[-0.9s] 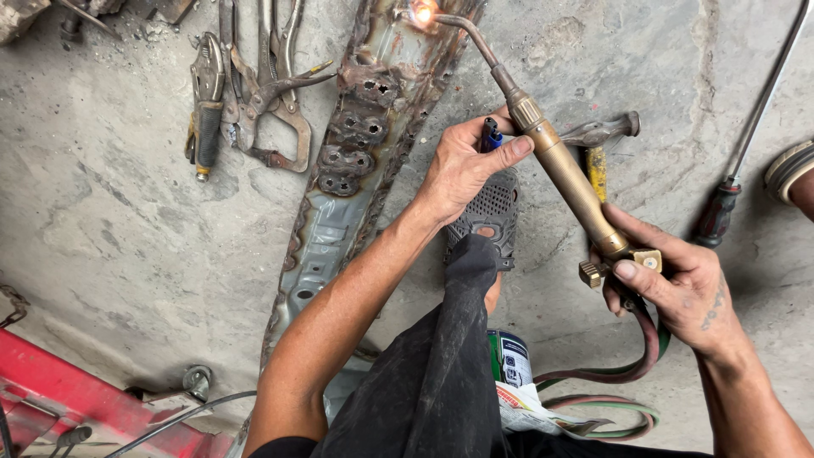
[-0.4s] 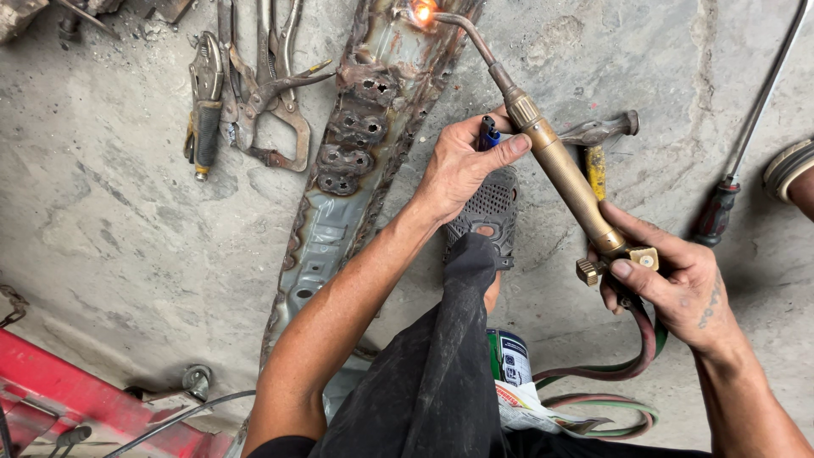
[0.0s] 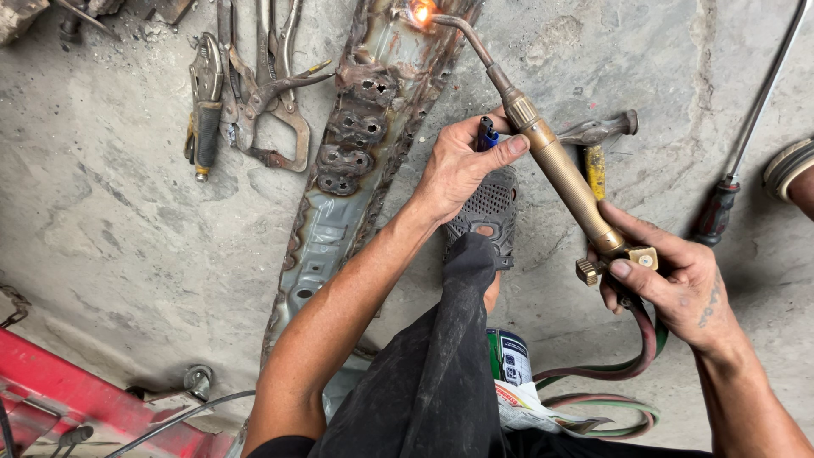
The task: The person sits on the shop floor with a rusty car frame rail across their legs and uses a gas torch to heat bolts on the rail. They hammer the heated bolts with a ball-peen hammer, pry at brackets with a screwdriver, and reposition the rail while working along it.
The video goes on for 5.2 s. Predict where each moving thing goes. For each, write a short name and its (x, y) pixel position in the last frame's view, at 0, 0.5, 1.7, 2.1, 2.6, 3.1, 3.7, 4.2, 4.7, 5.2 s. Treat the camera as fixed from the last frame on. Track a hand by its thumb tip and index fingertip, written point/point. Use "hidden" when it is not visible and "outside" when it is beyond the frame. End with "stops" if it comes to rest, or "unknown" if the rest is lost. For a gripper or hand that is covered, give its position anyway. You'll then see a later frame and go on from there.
right hand: (615, 267)/(607, 212) (614, 268)/(606, 211) (618, 266)/(606, 209) (617, 261)/(607, 209) (616, 265)/(604, 208) (613, 263)/(603, 211) (609, 262)/(600, 209) (599, 268)/(594, 214) (593, 273)/(592, 216) (591, 274)/(590, 217)

